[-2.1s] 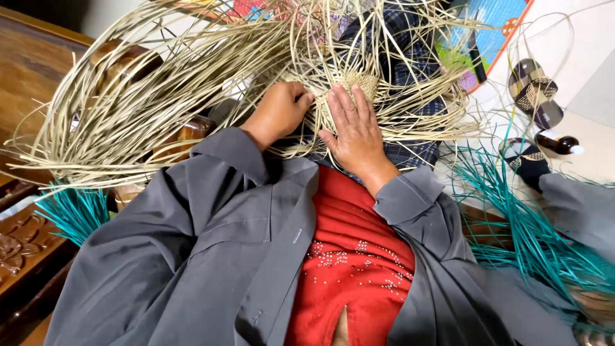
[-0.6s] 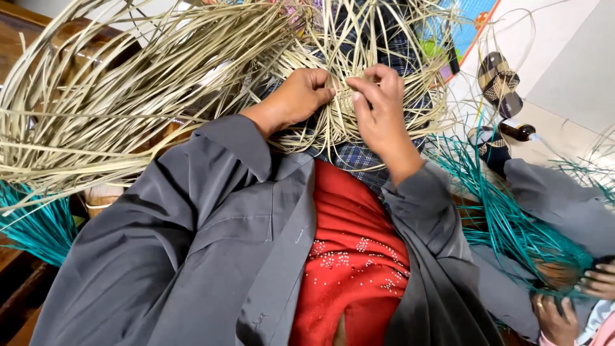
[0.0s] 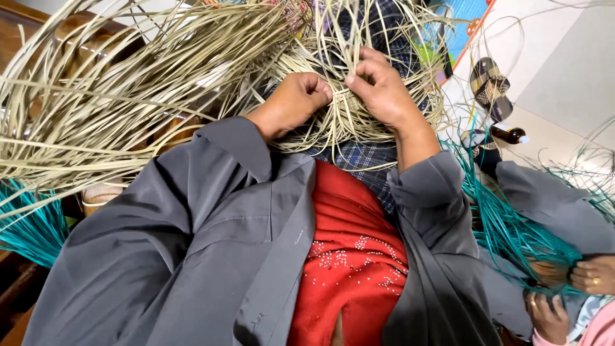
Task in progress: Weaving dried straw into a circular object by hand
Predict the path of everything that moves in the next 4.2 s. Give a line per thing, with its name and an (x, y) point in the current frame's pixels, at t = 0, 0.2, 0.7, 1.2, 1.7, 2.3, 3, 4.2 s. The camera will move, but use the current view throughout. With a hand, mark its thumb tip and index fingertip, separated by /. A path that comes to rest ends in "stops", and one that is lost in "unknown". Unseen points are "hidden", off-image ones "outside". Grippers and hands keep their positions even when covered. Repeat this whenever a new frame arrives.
woven straw piece with loose strands: (348, 90) (344, 90) (346, 91) (349, 90) (353, 88) (361, 91) (358, 90) (356, 96)
left hand: (329, 95)/(328, 102) (332, 94)/(326, 103) (327, 97)/(331, 98) (334, 100)/(334, 104) (335, 99)/(334, 102) (339, 101)/(341, 104) (343, 105)/(345, 106) (344, 104)/(342, 106)
right hand: (348, 81)/(355, 85) (333, 95)/(341, 95) (351, 93)/(347, 96) (337, 90)/(336, 85) (343, 122)/(346, 128) (363, 121)/(353, 118) (349, 109)/(354, 116) (353, 100)/(351, 100)

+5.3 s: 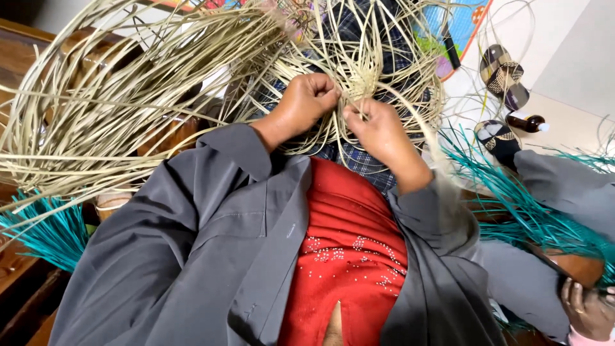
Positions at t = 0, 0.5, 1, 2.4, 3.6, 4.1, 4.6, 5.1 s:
left hand: (337, 95)/(338, 99) (337, 99)/(341, 101) (344, 110)/(342, 113) (341, 102)/(342, 103) (343, 102)/(343, 101) (342, 102)/(342, 101) (343, 98)/(338, 100) (345, 98)/(344, 100)
right hand: (348, 118)/(348, 118) (360, 116)/(361, 113) (356, 97)/(347, 91) (351, 92)/(354, 92) (350, 93)/(350, 89) (348, 92)/(349, 85) (347, 117)/(347, 118) (347, 117)/(348, 122)

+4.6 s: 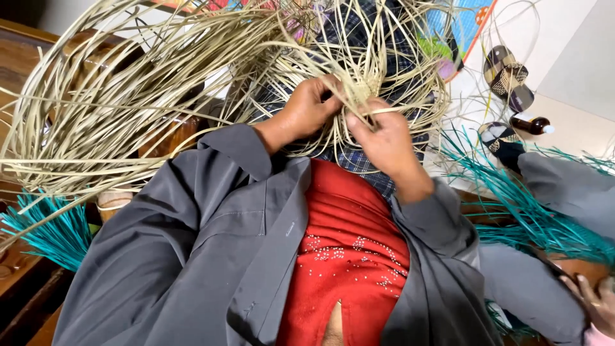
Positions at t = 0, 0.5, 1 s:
right hand: (351, 116)/(350, 118) (350, 117)/(351, 122) (362, 103)/(355, 94)

